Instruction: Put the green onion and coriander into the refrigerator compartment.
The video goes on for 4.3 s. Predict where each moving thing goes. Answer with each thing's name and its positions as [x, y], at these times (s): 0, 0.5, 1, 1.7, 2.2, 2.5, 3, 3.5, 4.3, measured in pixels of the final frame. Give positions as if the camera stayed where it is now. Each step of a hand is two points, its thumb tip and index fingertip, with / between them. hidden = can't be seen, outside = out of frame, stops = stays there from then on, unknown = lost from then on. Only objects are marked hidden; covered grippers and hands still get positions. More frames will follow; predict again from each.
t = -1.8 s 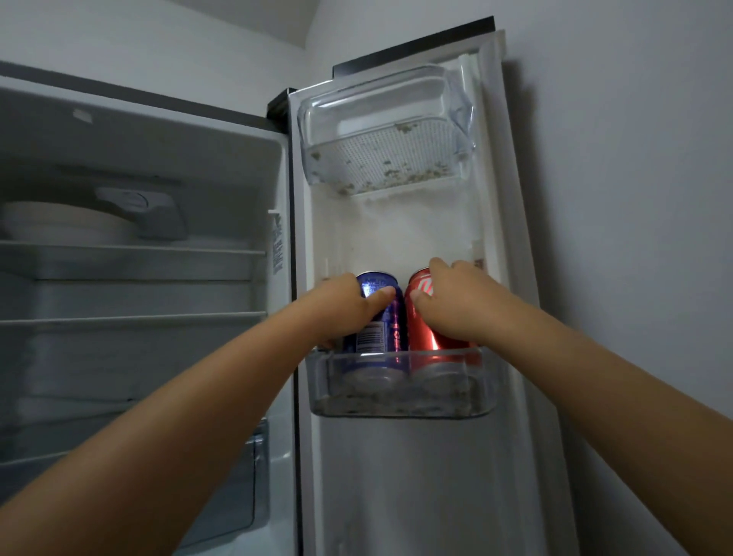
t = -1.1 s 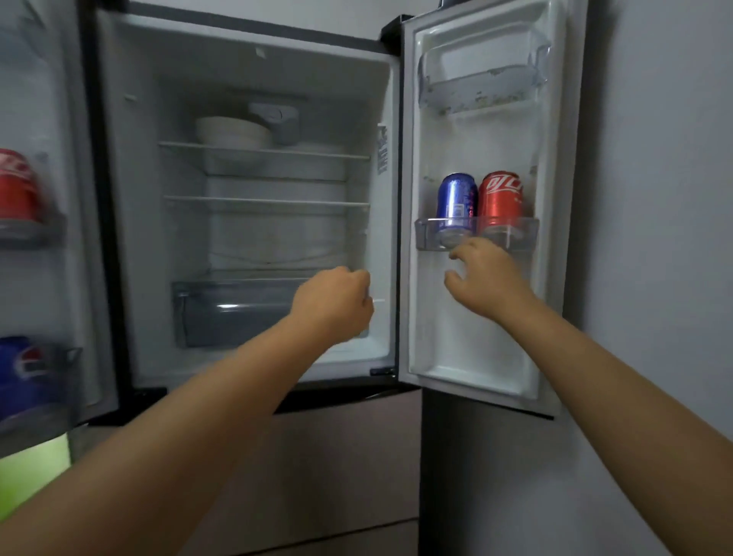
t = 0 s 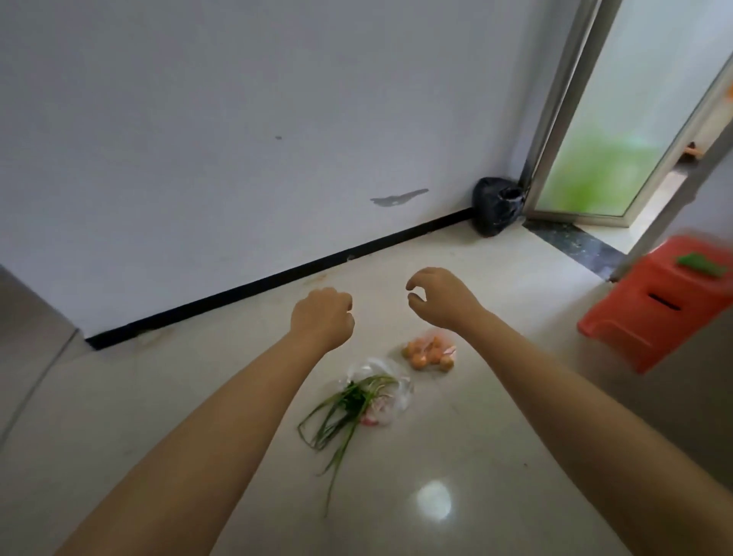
bunch of thick, long green onions: [346, 407] [346, 407] [346, 407] [362, 410] [345, 398] [338, 386] [324, 355] [336, 350] [326, 332]
bunch of coriander: [353, 399] [353, 399] [353, 399] [353, 399] [353, 399] [338, 397] [335, 395] [356, 379] [347, 333]
left hand: [345, 307]/[346, 302] [295, 315]/[301, 316] [331, 335]/[333, 338] [372, 395]/[368, 380] [360, 385]/[359, 383] [353, 383]/[350, 380] [340, 360]/[343, 364] [332, 354]/[334, 355] [340, 331]/[340, 328]
right hand: [409, 292]/[406, 285] [356, 323]/[358, 329] [370, 357]/[367, 360] [382, 395]/[380, 396] [368, 404]/[370, 404] [354, 408]/[357, 411] [353, 391]/[355, 396] [378, 376]/[376, 379] [376, 345]/[373, 342]

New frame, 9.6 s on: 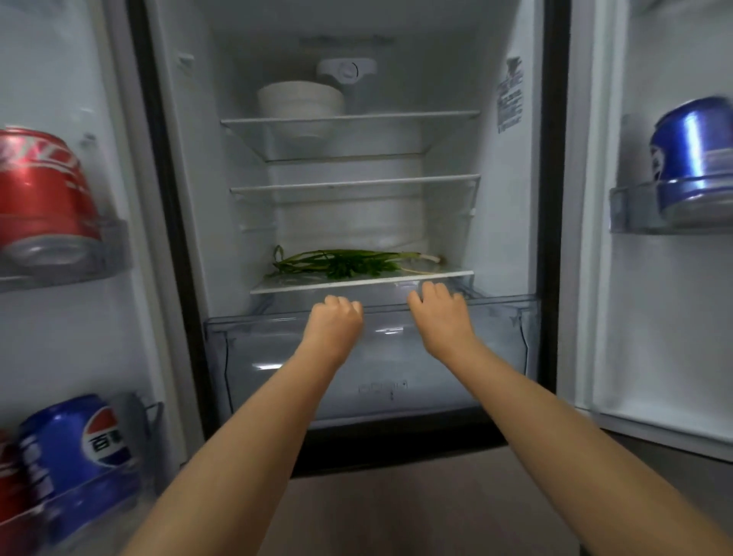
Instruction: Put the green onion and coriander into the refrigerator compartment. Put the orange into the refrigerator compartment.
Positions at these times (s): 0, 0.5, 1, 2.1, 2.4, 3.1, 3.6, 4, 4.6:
clear refrigerator drawer: [373, 365] [382, 361] [399, 350] stops
left hand: [339, 357]/[339, 323] [342, 333]/[347, 306] outside/[236, 516] unknown
right hand: [433, 334]/[419, 300] [460, 365]/[433, 316] [381, 444]/[362, 403] unknown

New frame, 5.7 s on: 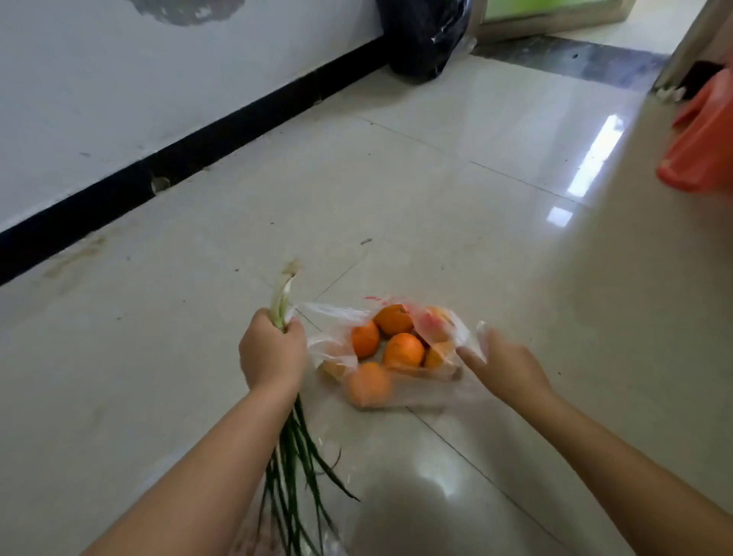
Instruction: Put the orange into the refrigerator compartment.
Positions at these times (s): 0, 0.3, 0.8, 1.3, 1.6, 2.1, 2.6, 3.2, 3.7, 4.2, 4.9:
bunch of thin green onions: [289, 418] [274, 456] [267, 461] [236, 476] hidden hidden hidden hidden hidden hidden hidden
orange: [403, 352] [401, 362] [398, 361] [442, 323] hidden hidden hidden hidden hidden hidden hidden
left hand: [288, 314]/[287, 324] [278, 365]/[276, 372] [279, 369]/[272, 381] [252, 299]/[257, 325] unknown
right hand: [460, 344]/[482, 344] [416, 374]/[404, 364] [388, 378]/[386, 340] [400, 364]/[451, 258] unknown

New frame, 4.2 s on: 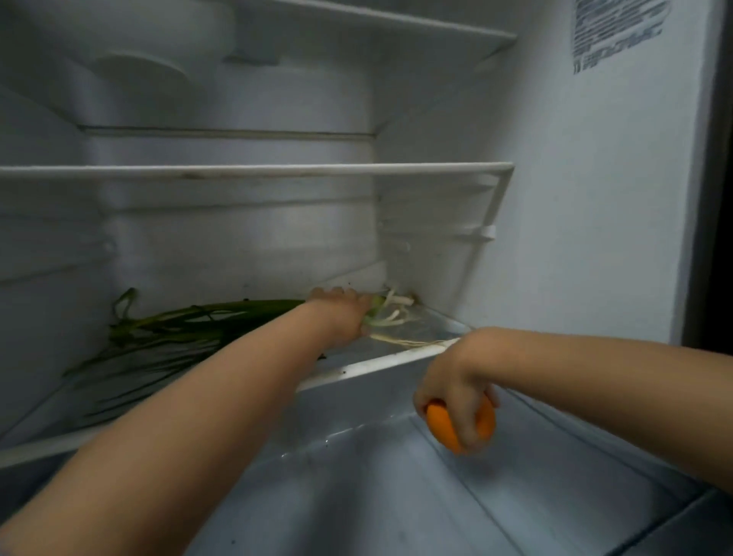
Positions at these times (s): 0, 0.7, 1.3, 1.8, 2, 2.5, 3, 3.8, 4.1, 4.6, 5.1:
bunch of thin green onions: [258, 318] [257, 326] [258, 349] [258, 349] [258, 349] hidden hidden hidden hidden hidden hidden
orange: [459, 418] [443, 433] [453, 428] [453, 428] hidden hidden hidden hidden hidden hidden hidden
left hand: [370, 324]/[369, 293] [363, 325]/[364, 306] [409, 345]/[391, 324] unknown
right hand: [470, 445]/[432, 421] [445, 454]/[396, 410] [447, 397]/[416, 368] unknown

